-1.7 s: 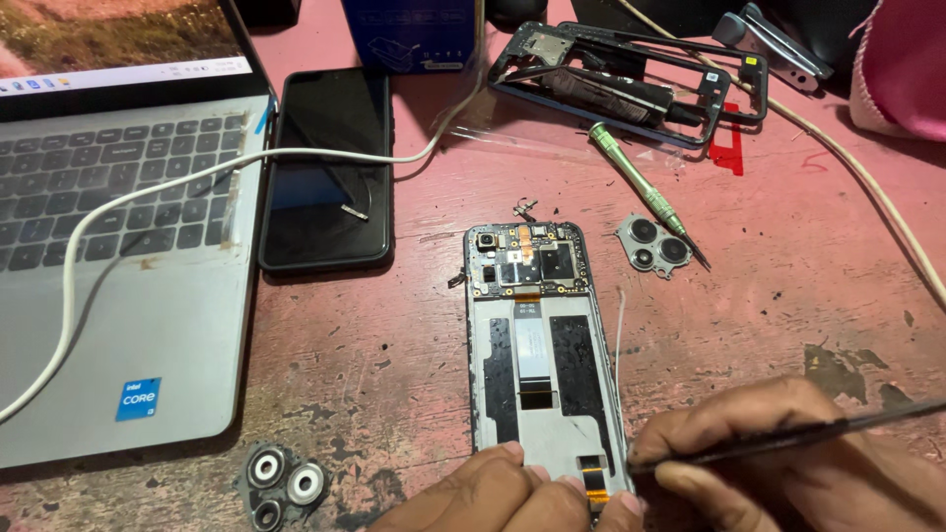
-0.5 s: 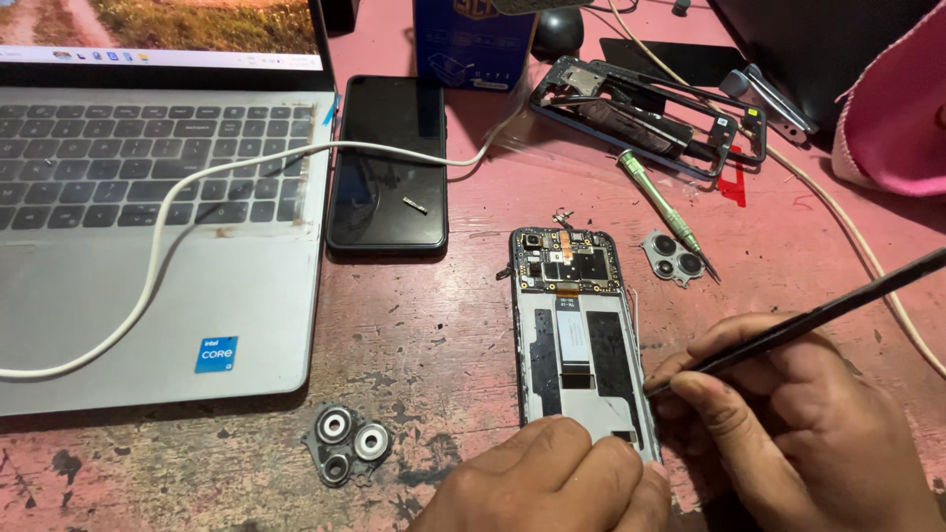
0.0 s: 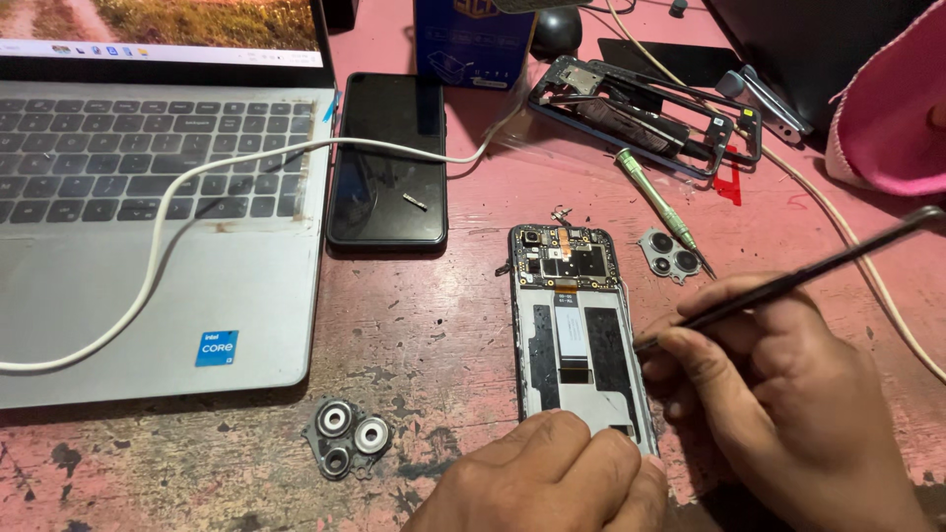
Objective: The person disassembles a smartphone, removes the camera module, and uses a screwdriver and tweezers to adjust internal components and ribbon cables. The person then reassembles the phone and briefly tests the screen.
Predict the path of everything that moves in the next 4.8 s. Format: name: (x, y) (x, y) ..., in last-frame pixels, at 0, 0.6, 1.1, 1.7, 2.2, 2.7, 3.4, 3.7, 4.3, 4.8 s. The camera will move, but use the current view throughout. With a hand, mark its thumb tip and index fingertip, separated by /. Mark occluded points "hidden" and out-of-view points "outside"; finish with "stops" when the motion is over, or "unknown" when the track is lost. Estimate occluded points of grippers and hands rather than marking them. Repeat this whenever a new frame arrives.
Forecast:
disassembled smartphone: (581, 365) (578, 365) (581, 366) (583, 365) (582, 363) (583, 362) (582, 365) (589, 369) (589, 368) (608, 376)
black tweezers: (791, 281) (771, 266) (759, 232) (762, 248) (775, 258) (767, 243) (743, 222) (743, 208) (748, 211) (836, 214)
left hand: (626, 490)/(629, 482) (622, 496)/(622, 487) (626, 501)/(629, 483) (629, 495)/(638, 477) (623, 492)/(634, 475) (618, 489)/(628, 473) (629, 490)/(638, 474) (629, 495)/(644, 479) (635, 500)/(648, 475) (603, 450)/(573, 359)
right hand: (680, 349)/(687, 320) (680, 329)/(682, 296) (668, 292)/(678, 268) (682, 306)/(684, 282) (683, 316)/(688, 292) (672, 304)/(675, 278) (666, 279)/(667, 261) (666, 262)/(668, 244) (667, 260)/(665, 241) (790, 235)/(762, 240)

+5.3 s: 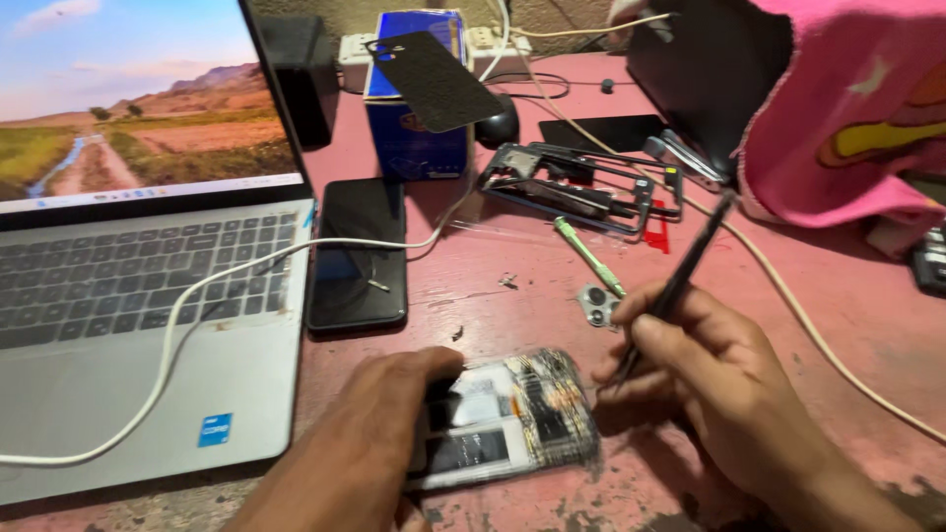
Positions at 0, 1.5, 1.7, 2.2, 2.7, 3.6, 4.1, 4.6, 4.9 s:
disassembled smartphone: (470, 424) (472, 439) (472, 437) (471, 440) (467, 445) (461, 439) (457, 435) stops
black tweezers: (674, 285) (636, 450) (632, 467) (623, 467) (630, 456) (632, 435) (638, 430) (638, 417) (643, 400)
left hand: (413, 483)/(446, 352) (503, 504)/(491, 496) (508, 505)/(496, 494) (511, 506)/(497, 493) (504, 516)/(492, 500) unknown
right hand: (649, 331)/(623, 322) (603, 466)/(591, 461) (617, 472)/(616, 486) (605, 481)/(601, 475) (573, 471)/(588, 458) (567, 465)/(581, 451) (569, 464)/(583, 440) (579, 455)/(590, 432) (580, 451)/(592, 426)

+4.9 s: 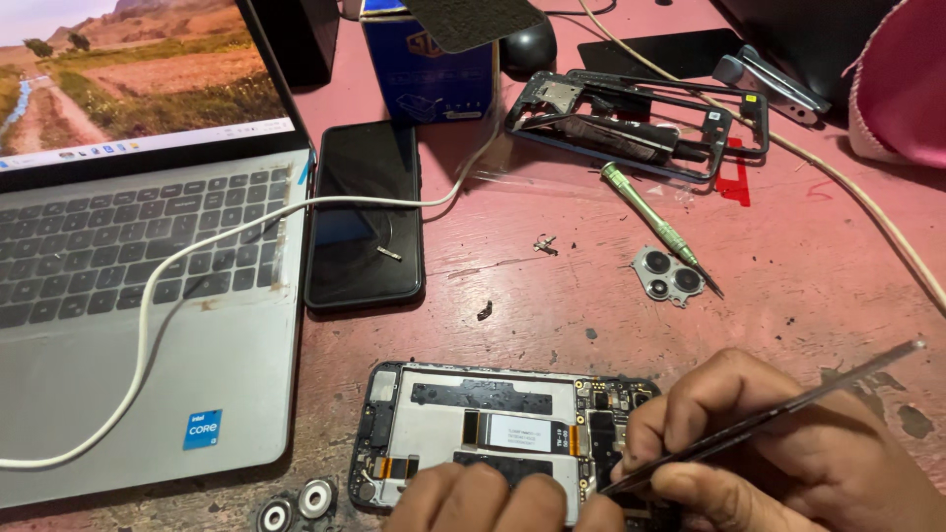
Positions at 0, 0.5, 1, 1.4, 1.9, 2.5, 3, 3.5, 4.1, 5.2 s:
disassembled smartphone: (507, 443) (510, 442) (505, 446) (527, 464) (522, 471) (627, 476) (610, 483) (607, 498) (606, 508) (580, 429)
black tweezers: (761, 418) (760, 457) (748, 420) (871, 344) (817, 281) (760, 303) (717, 305) (680, 308) (674, 316) (669, 380)
left hand: (590, 509)/(558, 526) outside outside/(577, 520) (524, 521)/(532, 415) outside/(477, 376) (608, 450)/(584, 431) (572, 410)/(613, 395) (533, 371)/(582, 373) (554, 394)/(572, 367) (502, 400)/(519, 352)
right hand: (673, 478)/(687, 446) (668, 495)/(684, 466) (685, 471)/(700, 431) (793, 366)/(783, 364) (765, 328)/(728, 323) (726, 379)/(689, 378) (676, 375)/(654, 396) (648, 372)/(626, 388) (646, 381)/(625, 398) (645, 449)/(624, 429)

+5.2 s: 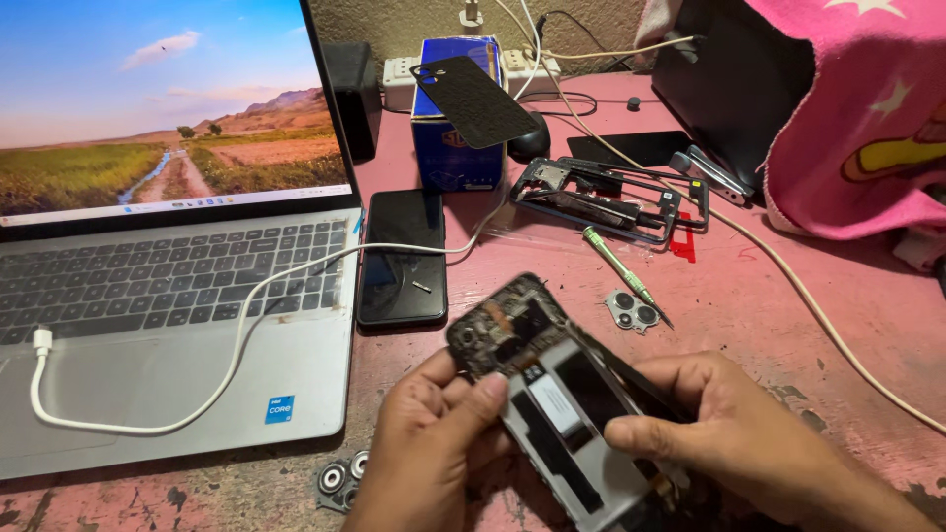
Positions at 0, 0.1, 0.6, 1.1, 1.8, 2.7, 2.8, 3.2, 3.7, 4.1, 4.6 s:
disassembled smartphone: (562, 405) (560, 404) (571, 443) (586, 458) (563, 466) (522, 465) (522, 459) (524, 440) (541, 421) (511, 426) (550, 430)
black tweezers: (628, 374) (636, 369) (611, 409) (687, 366) (669, 396) (716, 321) stops
black glue tube: (603, 210) (603, 210) (603, 210) (603, 210) (603, 210) (603, 210) (603, 210) (602, 208) (682, 145) (614, 180) (650, 175)
left hand: (506, 376)/(518, 349) (493, 373)/(496, 343) (472, 480)/(428, 387) (558, 507)/(556, 420) (568, 485)/(564, 438) (561, 463)/(548, 434) (567, 447)/(548, 432) (570, 432)/(560, 432) (575, 432)/(561, 412) (544, 482)/(519, 430) (88, 381)/(67, 408)
right hand: (608, 420)/(596, 412) (611, 420)/(612, 419) (604, 438)/(582, 402) (652, 439)/(647, 388) (650, 476)/(634, 378) (556, 345)/(559, 316) (509, 343)/(507, 317) (610, 225)/(615, 186) (708, 165)/(731, 149) (616, 252)/(622, 174) (638, 218)/(651, 156)

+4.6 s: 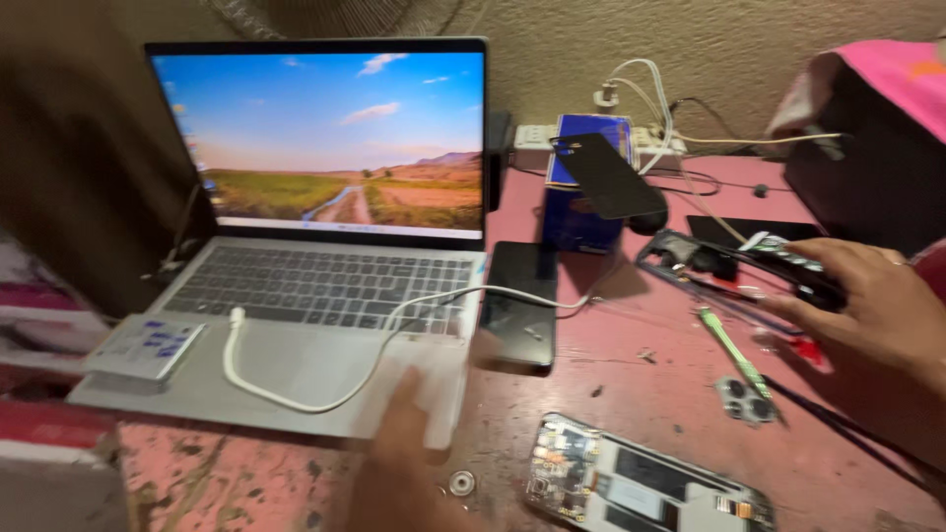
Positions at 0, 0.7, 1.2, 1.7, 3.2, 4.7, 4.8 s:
disassembled smartphone: (647, 485) (647, 485) (647, 485) (647, 485) (648, 497) (657, 508) (647, 496)
white phone battery with blue writing: (145, 349) (280, 262) (751, 414) (736, 478) (679, 508) (684, 516) (672, 500)
black glue tube: (791, 267) (821, 259) (825, 269) stops
left hand: (272, 362)/(251, 379) (303, 329)/(293, 311) (672, 457)/(667, 396) (684, 479)/(671, 432) (580, 502)/(574, 397) outside/(593, 475) outside/(595, 468)
right hand: (772, 308)/(793, 248) (788, 291)/(786, 268) (745, 419)/(699, 397) (766, 510)/(745, 423) outside/(685, 462) (701, 525)/(689, 478) outside/(644, 498)

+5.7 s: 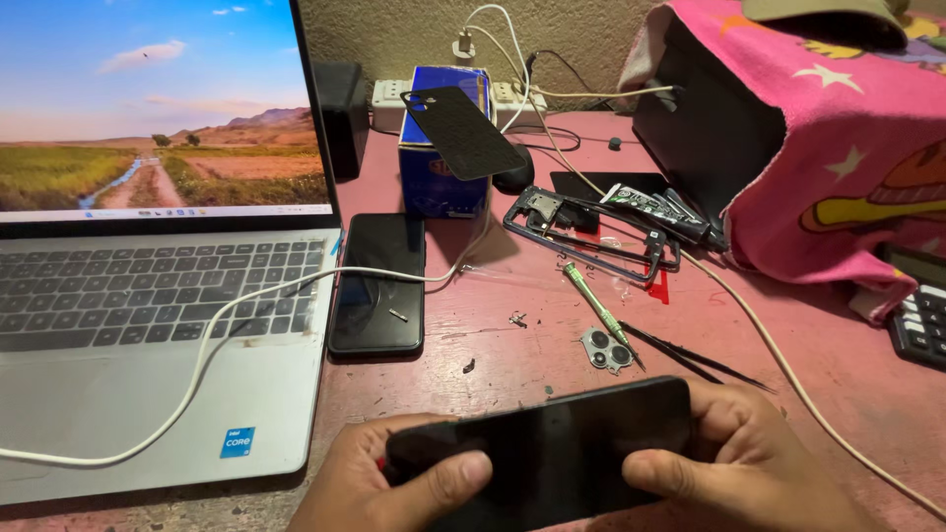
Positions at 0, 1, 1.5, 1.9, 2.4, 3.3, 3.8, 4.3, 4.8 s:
disassembled smartphone: (541, 455) (544, 457) (524, 432) (532, 432) (520, 417) (551, 430) (554, 428) (545, 447) (548, 451)
left hand: (475, 466)/(488, 447) (467, 439)/(491, 432) (467, 429)/(484, 418) (465, 430)/(485, 417) (461, 413)/(480, 401) (439, 405)/(466, 378) (464, 419)/(488, 382) (460, 407)/(466, 423) (377, 408)/(442, 412)
right hand: (634, 472)/(612, 419) (610, 451)/(582, 424) (596, 466)/(591, 353) (634, 440)/(602, 360) (602, 434)/(609, 342) (622, 440)/(615, 398) (623, 444)/(616, 410) (608, 467)/(608, 419) (610, 473)/(607, 425)

